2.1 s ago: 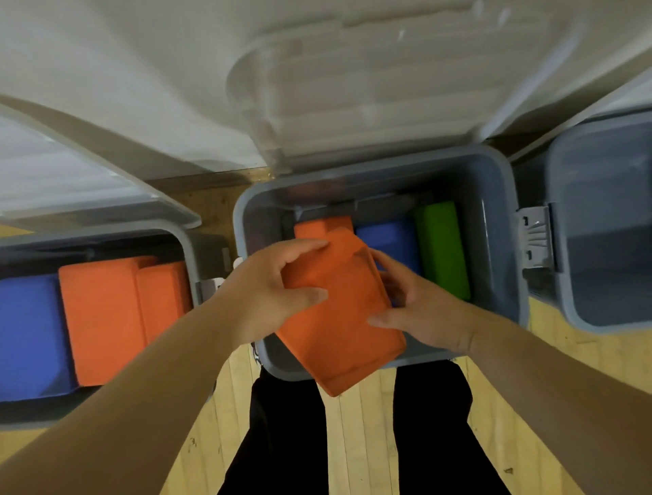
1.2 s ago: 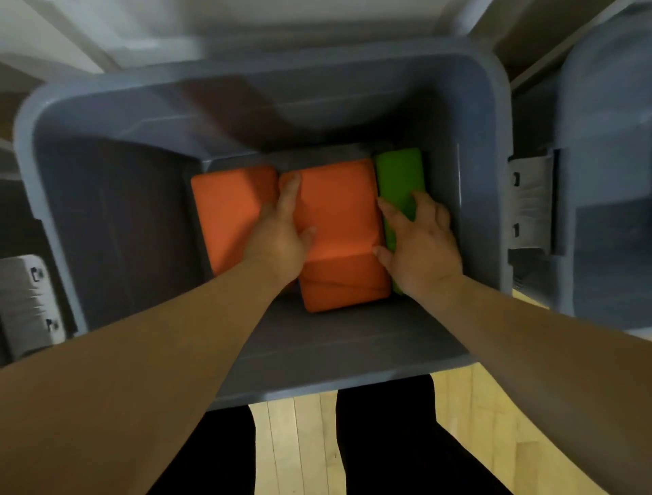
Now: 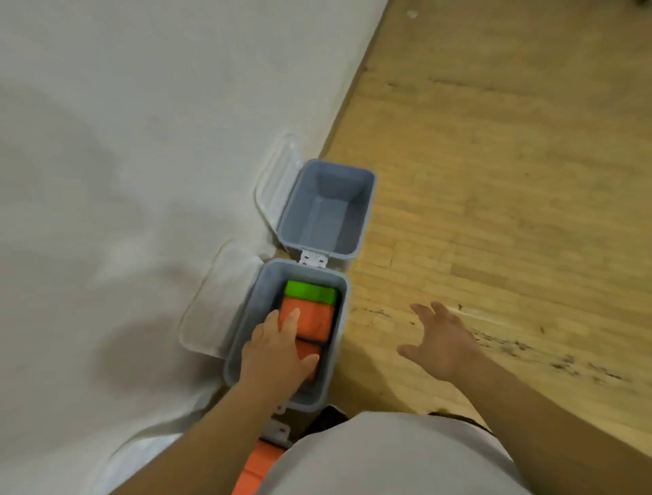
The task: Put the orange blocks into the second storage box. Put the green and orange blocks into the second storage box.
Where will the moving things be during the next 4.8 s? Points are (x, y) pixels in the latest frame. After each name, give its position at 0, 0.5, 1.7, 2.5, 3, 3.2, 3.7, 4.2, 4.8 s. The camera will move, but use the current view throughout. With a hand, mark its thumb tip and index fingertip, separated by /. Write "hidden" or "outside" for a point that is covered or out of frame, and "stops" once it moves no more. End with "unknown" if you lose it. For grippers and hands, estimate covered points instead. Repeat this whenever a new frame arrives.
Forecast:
left hand: (320, 353)/(294, 305) (549, 405)/(536, 341) outside outside outside outside outside outside outside
right hand: (396, 345)/(414, 300) outside outside outside outside outside outside outside outside

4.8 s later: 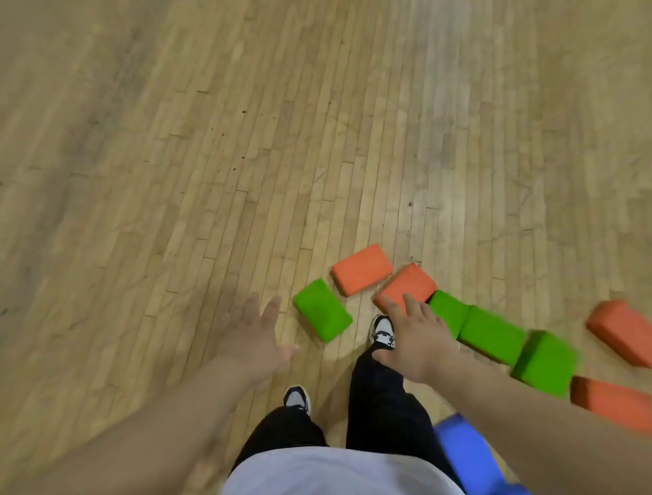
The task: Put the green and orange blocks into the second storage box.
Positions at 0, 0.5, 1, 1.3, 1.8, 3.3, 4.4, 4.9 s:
green foam block: (323, 309) (323, 309) (327, 312) (320, 306) (235, 298) outside hidden hidden
orange foam block: (362, 269) (362, 269) (367, 273) (360, 282) (300, 279) outside hidden hidden
left hand: (298, 338)/(274, 289) (328, 286)/(309, 261) (327, 303)/(315, 279) (319, 297)/(306, 275) (233, 292)/(198, 268) outside unknown
right hand: (370, 350)/(385, 290) (357, 282)/(341, 249) (359, 288)/(337, 262) (349, 288)/(333, 261) (281, 276)/(265, 234) outside unknown

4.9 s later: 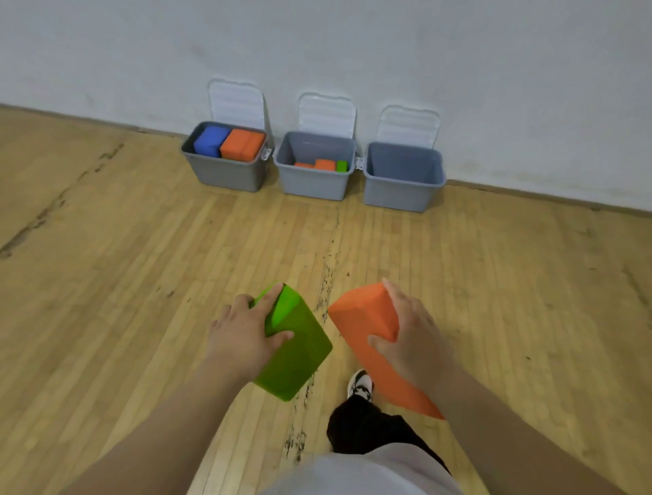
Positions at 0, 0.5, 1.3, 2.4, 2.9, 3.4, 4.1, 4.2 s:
green foam block: (291, 344) (283, 188) (275, 80) (316, 131) (324, 153) (327, 161) (328, 152) (328, 152)
orange foam block: (385, 350) (347, 172) (326, 94) (342, 150) (342, 159) stops
left hand: (293, 325)/(274, 275) (282, 179)/(262, 150) (279, 79)/(279, 59) (317, 130)/(320, 123) (327, 150)/(332, 146) (332, 157)/(333, 151) (323, 119)/(321, 113) (321, 110)/(320, 103)
right hand: (370, 333)/(392, 275) (335, 165)/(342, 124) (324, 82)/(345, 63) (338, 139)/(350, 133) (337, 150)/(345, 144) (338, 150)/(345, 145) (334, 126)/(348, 124) (334, 116)/(350, 117)

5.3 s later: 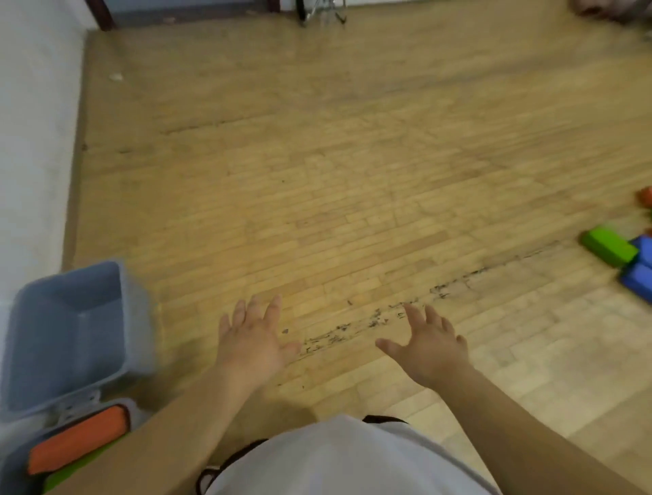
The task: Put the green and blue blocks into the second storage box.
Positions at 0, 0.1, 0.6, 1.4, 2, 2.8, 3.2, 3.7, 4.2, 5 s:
blue foam block: (639, 281) (639, 281) (639, 281) (639, 281) (639, 281) (639, 281) (639, 281) (639, 281) (639, 281) (651, 289)
left hand: (303, 332)/(277, 288) (336, 314)/(311, 272) (438, 226)/(427, 193) (530, 187)/(529, 167) (626, 175)/(618, 157) outside outside outside outside (627, 251)/(636, 253)
right hand: (375, 335)/(408, 298) (412, 319)/(443, 286) (491, 256)/(526, 253) (577, 223)/(612, 240) outside outside outside outside outside (651, 283)/outside

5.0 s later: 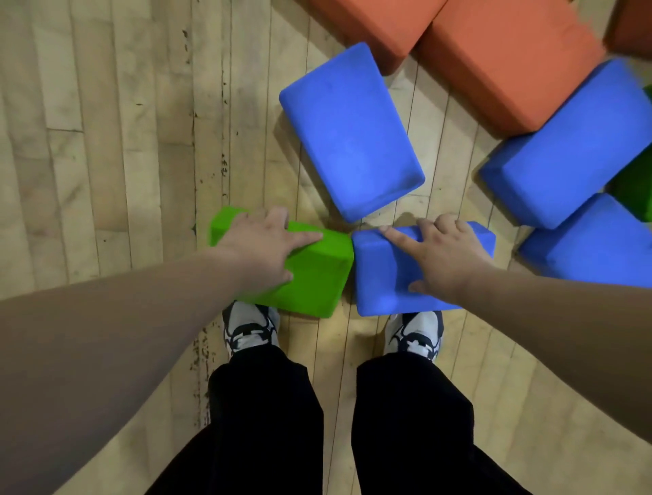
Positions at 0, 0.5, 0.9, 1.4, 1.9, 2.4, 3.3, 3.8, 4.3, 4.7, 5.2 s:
green foam block: (285, 263) (273, 296) (253, 393) hidden hidden hidden hidden hidden hidden hidden outside
blue foam block: (418, 268) (421, 302) (439, 426) hidden hidden hidden hidden hidden hidden hidden hidden
left hand: (298, 269)/(320, 222) (297, 299)/(305, 248) (244, 405)/(198, 297) unknown
right hand: (407, 283)/(386, 221) (407, 301)/(388, 248) (442, 434)/(483, 331) unknown

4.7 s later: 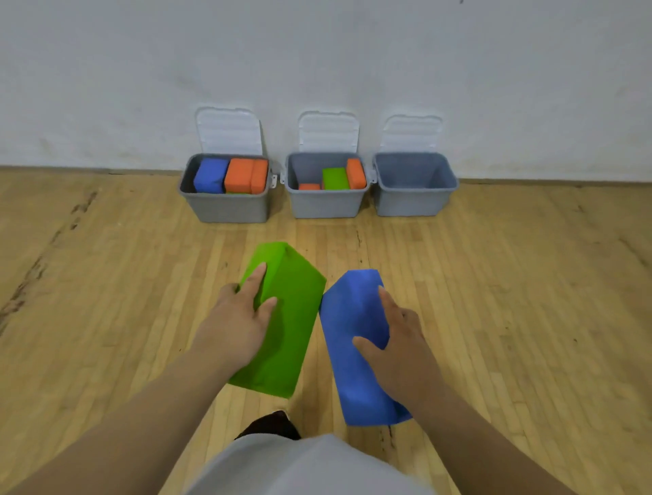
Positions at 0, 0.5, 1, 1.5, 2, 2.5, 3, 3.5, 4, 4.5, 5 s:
green foam block: (277, 318) (289, 210) (318, 151) (297, 111) (290, 105) (292, 119) (281, 163) (298, 162) (337, 170) stops
blue foam block: (364, 346) (351, 222) (371, 148) (343, 115) (335, 108) (329, 121) (308, 170) stops
left hand: (272, 292)/(258, 257) (287, 186)/(276, 165) (313, 131)/(299, 118) (294, 93)/(286, 85) (285, 90)/(277, 85) (286, 110)/(279, 104) (274, 155)/(269, 149) (291, 151)/(286, 146) (332, 173)/(325, 162) (330, 169)/(323, 161) (324, 129)/(327, 122)
right hand: (359, 337)/(386, 282) (349, 214)/(371, 181) (366, 142)/(374, 119) (342, 109)/(354, 93) (333, 100)/(346, 93) (327, 116)/(336, 110) (309, 163)/(318, 160) (303, 161)/(311, 156) (341, 170)/(345, 163) (346, 166)/(350, 163) (345, 138)/(361, 140)

